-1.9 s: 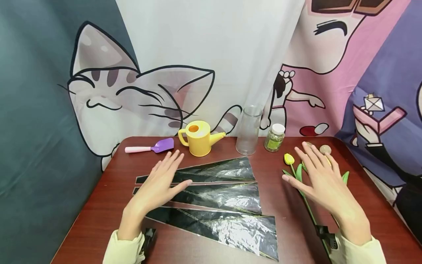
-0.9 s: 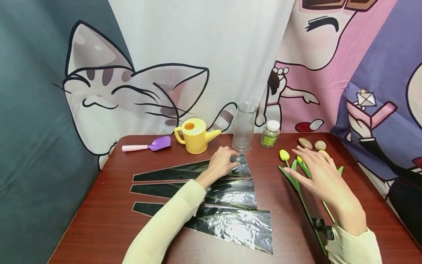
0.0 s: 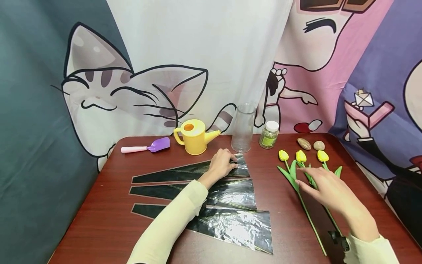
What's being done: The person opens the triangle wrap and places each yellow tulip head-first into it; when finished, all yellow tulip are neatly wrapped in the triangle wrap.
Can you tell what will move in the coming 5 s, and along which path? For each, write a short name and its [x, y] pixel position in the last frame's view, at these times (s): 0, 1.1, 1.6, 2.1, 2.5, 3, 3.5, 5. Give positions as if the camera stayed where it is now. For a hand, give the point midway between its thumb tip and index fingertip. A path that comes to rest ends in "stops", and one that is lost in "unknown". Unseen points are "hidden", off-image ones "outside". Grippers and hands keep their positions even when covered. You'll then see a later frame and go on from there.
yellow tulip with green stem: [298, 192] [298, 192] [298, 192] [295, 192] [292, 183] [300, 169] [297, 164] [253, 162]
right hand: [298, 178] [303, 193] [296, 182] [292, 185] [300, 183] [308, 173] [306, 167] [260, 164]

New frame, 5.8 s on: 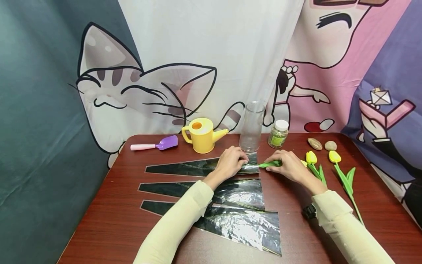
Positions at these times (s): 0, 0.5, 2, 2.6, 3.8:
yellow tulip with green stem: [260, 166] [259, 166] [259, 166] [258, 165] [250, 166]
right hand: [266, 166] [277, 160] [290, 166] [288, 165] [261, 165]

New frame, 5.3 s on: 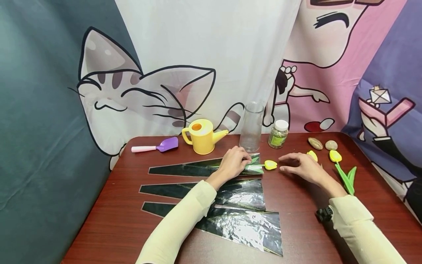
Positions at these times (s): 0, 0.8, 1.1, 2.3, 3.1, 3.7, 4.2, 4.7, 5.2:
yellow tulip with green stem: [247, 167] [247, 167] [246, 168] [244, 168] [241, 167] [222, 165] stops
left hand: [251, 162] [251, 162] [251, 162] [251, 163] [254, 162] [254, 161] [255, 159] [252, 167] [249, 193]
right hand: [281, 164] [277, 167] [276, 167] [272, 166] [263, 165] [269, 163] [273, 164] [282, 162] [311, 167]

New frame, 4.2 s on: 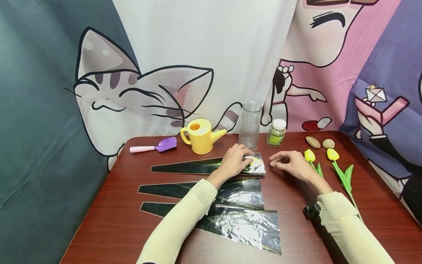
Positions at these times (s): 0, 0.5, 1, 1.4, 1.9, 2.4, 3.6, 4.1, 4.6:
yellow tulip with green stem: [321, 176] [321, 176] [321, 176] [321, 176] [321, 176] [321, 176] [317, 189] [305, 188] [301, 180]
black triangular plastic flower wrap: [220, 194] [220, 194] [220, 194] [220, 194] [200, 195] [200, 197] [197, 191] [192, 192] [195, 195]
left hand: [254, 158] [250, 166] [248, 192] [248, 194] [248, 196] [248, 196] [247, 191] stops
right hand: [271, 162] [280, 161] [308, 165] [322, 166] [319, 167] [319, 168] [323, 185] [322, 185] [328, 177]

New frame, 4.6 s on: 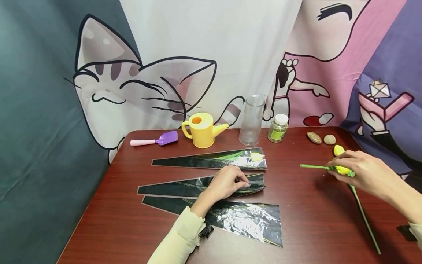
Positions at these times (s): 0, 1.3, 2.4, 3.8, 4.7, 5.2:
yellow tulip with green stem: [328, 168] [318, 184] [262, 185] stops
right hand: [331, 172] [326, 188] [271, 187] [286, 181] [296, 186] [295, 186]

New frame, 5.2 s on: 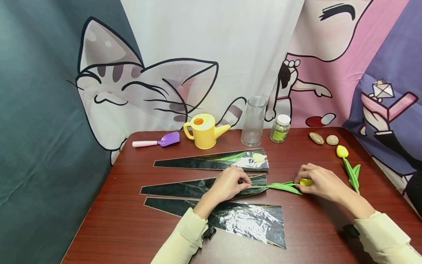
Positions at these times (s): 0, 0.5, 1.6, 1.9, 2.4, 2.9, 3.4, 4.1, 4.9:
yellow tulip with green stem: [266, 187] [254, 184] [249, 188] [249, 189] [250, 189] [249, 188] [246, 189] [241, 190] [241, 192]
left hand: [251, 187] [252, 188] [253, 188] [253, 188] [253, 189] [253, 188] [254, 188] [255, 188] [259, 183]
right hand: [297, 187] [286, 183] [271, 185] [282, 182] [290, 184] [286, 186] [282, 186] [270, 187] [290, 187]

